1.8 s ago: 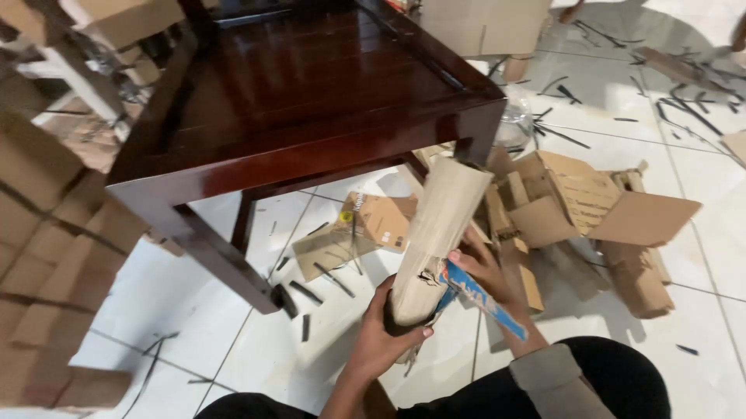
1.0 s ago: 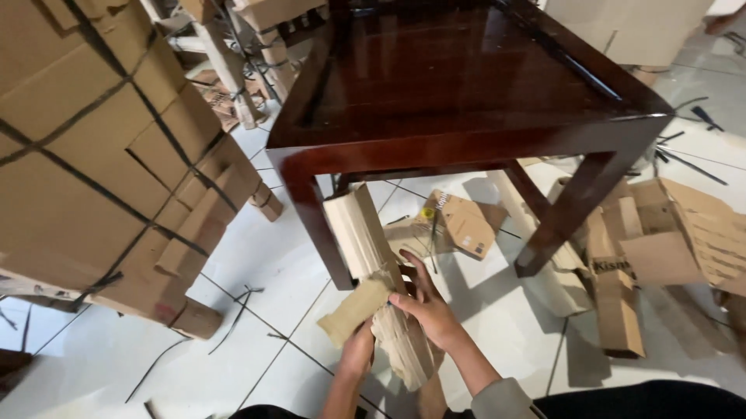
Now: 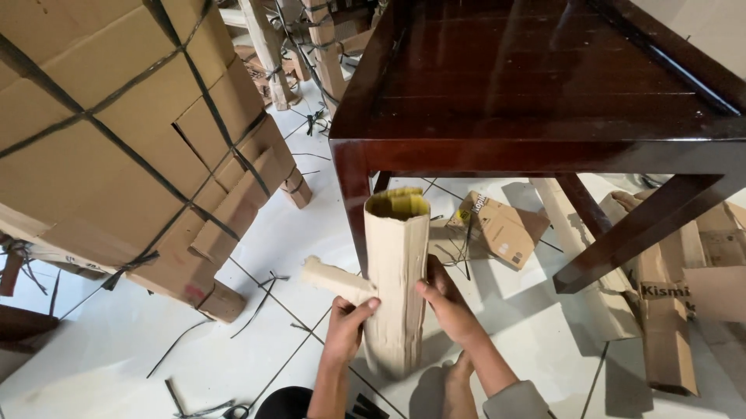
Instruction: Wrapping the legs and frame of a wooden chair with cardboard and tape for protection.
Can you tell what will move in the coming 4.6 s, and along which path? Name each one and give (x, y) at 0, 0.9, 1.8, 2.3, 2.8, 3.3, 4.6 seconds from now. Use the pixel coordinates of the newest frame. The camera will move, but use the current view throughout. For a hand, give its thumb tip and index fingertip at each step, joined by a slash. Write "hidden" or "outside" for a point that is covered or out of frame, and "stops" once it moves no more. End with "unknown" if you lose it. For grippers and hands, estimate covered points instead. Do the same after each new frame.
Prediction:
dark glossy wooden chair: (542, 105) (542, 105) (542, 105) (494, 118) (526, 118) (541, 116) (553, 117)
pale cardboard sleeve with blue-backed tab: (395, 279) (355, 237) (369, 241) (367, 244) (394, 259) (401, 246) (393, 246)
left hand: (371, 304)/(359, 302) (357, 246)/(312, 220) (392, 262)/(362, 228) (395, 261)/(356, 231) (406, 293)/(376, 252) (428, 263)/(381, 220) (415, 254)/(397, 228)
right hand: (417, 288)/(416, 250) (372, 263)/(406, 217) (351, 282)/(374, 247) (361, 274)/(381, 240) (388, 296)/(406, 263) (391, 286)/(409, 263) (417, 248)/(408, 241)

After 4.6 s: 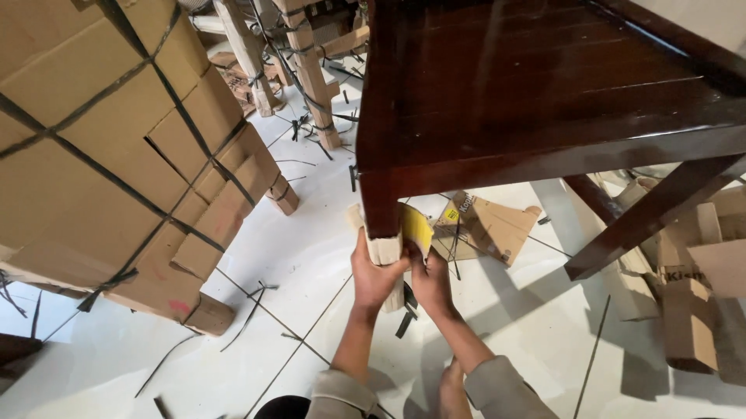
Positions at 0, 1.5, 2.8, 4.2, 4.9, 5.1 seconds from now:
dark glossy wooden chair: (548, 105) (529, 106) (669, 102) (704, 94) (602, 101) (602, 102)
pale cardboard sleeve with blue-backed tab: (388, 250) (345, 265) (499, 266) (584, 249) (551, 262) (539, 256)
left hand: (412, 258)/(391, 231) (305, 272)/(326, 271) (504, 276)/(483, 241) (493, 164)/(487, 126) (444, 224)/(409, 196) (442, 254)/(410, 240)
right hand: (414, 250)/(403, 243) (373, 319)/(369, 316) (648, 317)/(659, 298) (682, 309)/(681, 302) (666, 287)/(665, 271) (658, 278)/(658, 263)

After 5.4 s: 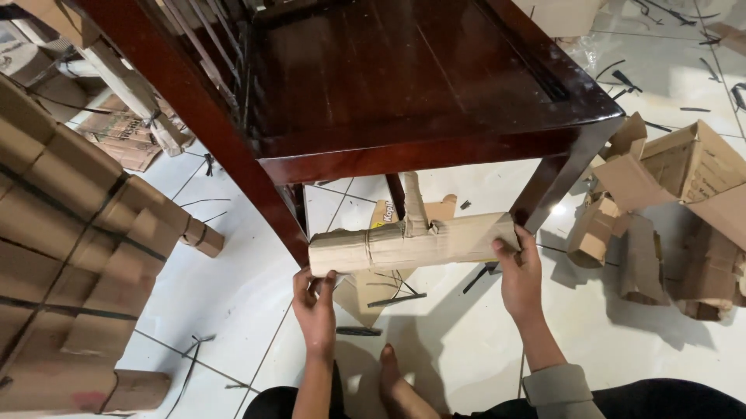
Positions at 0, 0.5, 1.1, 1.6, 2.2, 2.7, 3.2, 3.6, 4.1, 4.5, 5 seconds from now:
pale cardboard sleeve with blue-backed tab: (411, 246) (415, 257) (415, 266) (410, 243) (411, 240) (413, 239) (411, 244) (414, 249) (413, 254) (415, 248) (414, 245)
left hand: (334, 275)/(328, 271) (337, 273)/(323, 257) (336, 276)/(324, 252) (337, 267)/(327, 247) (345, 276)/(315, 282) (371, 259)/(373, 227) (382, 265)/(378, 238) (389, 267)/(387, 238) (390, 262)/(388, 246) (389, 258)/(387, 247) (398, 259)/(391, 242)
right hand: (498, 246)/(506, 227) (493, 250)/(508, 234) (489, 245)/(505, 221) (488, 248)/(499, 216) (489, 264)/(485, 225) (460, 250)/(454, 217) (448, 258)/(444, 227) (443, 264)/(451, 227) (448, 260)/(443, 225) (454, 240)/(443, 219) (451, 255)/(440, 229)

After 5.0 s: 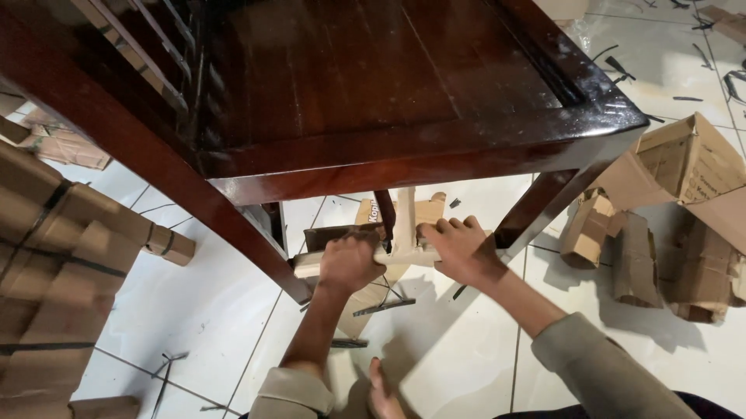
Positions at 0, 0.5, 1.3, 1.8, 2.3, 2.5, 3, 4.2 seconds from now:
pale cardboard sleeve with blue-backed tab: (400, 253) (403, 251) (405, 267) (404, 267) (405, 266) (404, 266) (407, 258) (398, 251)
left hand: (383, 268)/(375, 248) (378, 268)/(371, 250) (403, 287)/(383, 255) (398, 286)/(382, 257) (403, 287)/(383, 258) (404, 287)/(383, 257) (383, 279)/(378, 252) (380, 269)/(378, 236)
right hand: (441, 264)/(429, 235) (437, 269)/(444, 226) (429, 276)/(446, 244) (438, 277)/(449, 260) (443, 281)/(454, 262) (445, 273)/(454, 261) (438, 271)/(447, 245) (423, 222)/(421, 197)

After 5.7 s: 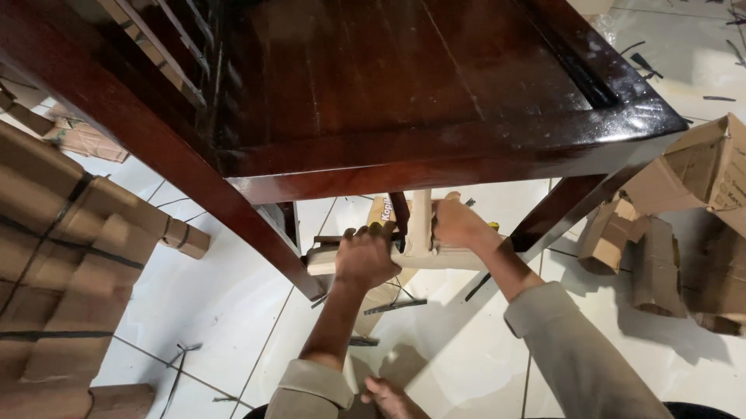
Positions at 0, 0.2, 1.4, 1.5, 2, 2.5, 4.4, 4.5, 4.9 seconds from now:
left hand: (385, 267)/(387, 236) (389, 261)/(388, 237) (366, 234)/(367, 234) (369, 235)/(367, 238) (373, 225)/(369, 226) (374, 229)/(367, 242) (386, 255)/(378, 253) (385, 260)/(380, 249) (383, 263)/(380, 252)
right hand: (452, 220)/(459, 223) (443, 217)/(436, 209) (444, 216)/(439, 208) (440, 215)/(437, 210) (431, 213)/(427, 202) (431, 214)/(421, 205) (458, 232)/(453, 229) (430, 252)/(435, 244) (412, 268)/(420, 240)

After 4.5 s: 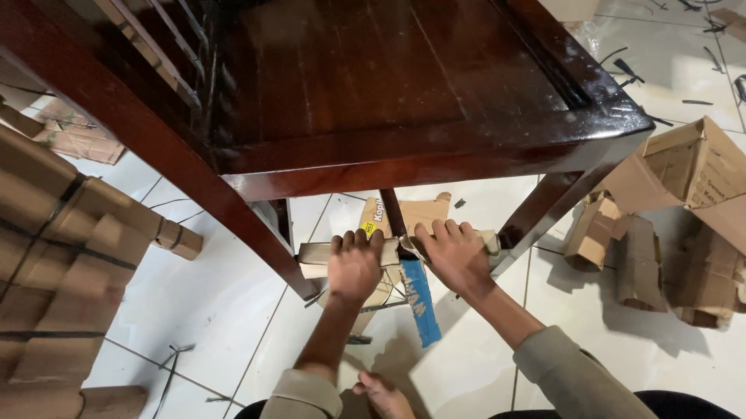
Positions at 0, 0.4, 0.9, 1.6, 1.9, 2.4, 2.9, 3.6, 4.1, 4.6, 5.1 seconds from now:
dark glossy wooden chair: (375, 112) (375, 112) (375, 112) (375, 112) (375, 112) (375, 112) (362, 122) (340, 115) (325, 89) (340, 83) (321, 88)
pale cardboard sleeve with blue-backed tab: (399, 250) (399, 251) (399, 254) (400, 253) (399, 253) (399, 252) (397, 251) (393, 249) (344, 224) (361, 221) (357, 222)
brown folded cardboard cover with wide flaps: (667, 184) (667, 184) (667, 184) (667, 184) (667, 184) (667, 184) (667, 184) (667, 184) (667, 184) (690, 210) (639, 223)
left hand: (378, 253)/(373, 242) (377, 256)/(373, 245) (378, 267)/(373, 245) (372, 259)/(373, 247) (370, 264)/(367, 255) (369, 256)/(368, 251) (396, 267)/(389, 217) (377, 258)/(397, 226) (342, 235)/(341, 197) (387, 263)/(358, 227) (446, 299)/(431, 276)
right hand: (422, 244)/(427, 236) (405, 260)/(412, 232) (405, 228)/(419, 223) (389, 247)/(396, 215) (398, 265)/(403, 230) (416, 259)/(399, 225) (446, 238)/(423, 225) (443, 231)/(444, 232) (521, 300)/(527, 304) (589, 265)/(597, 232) (522, 289)/(523, 259)

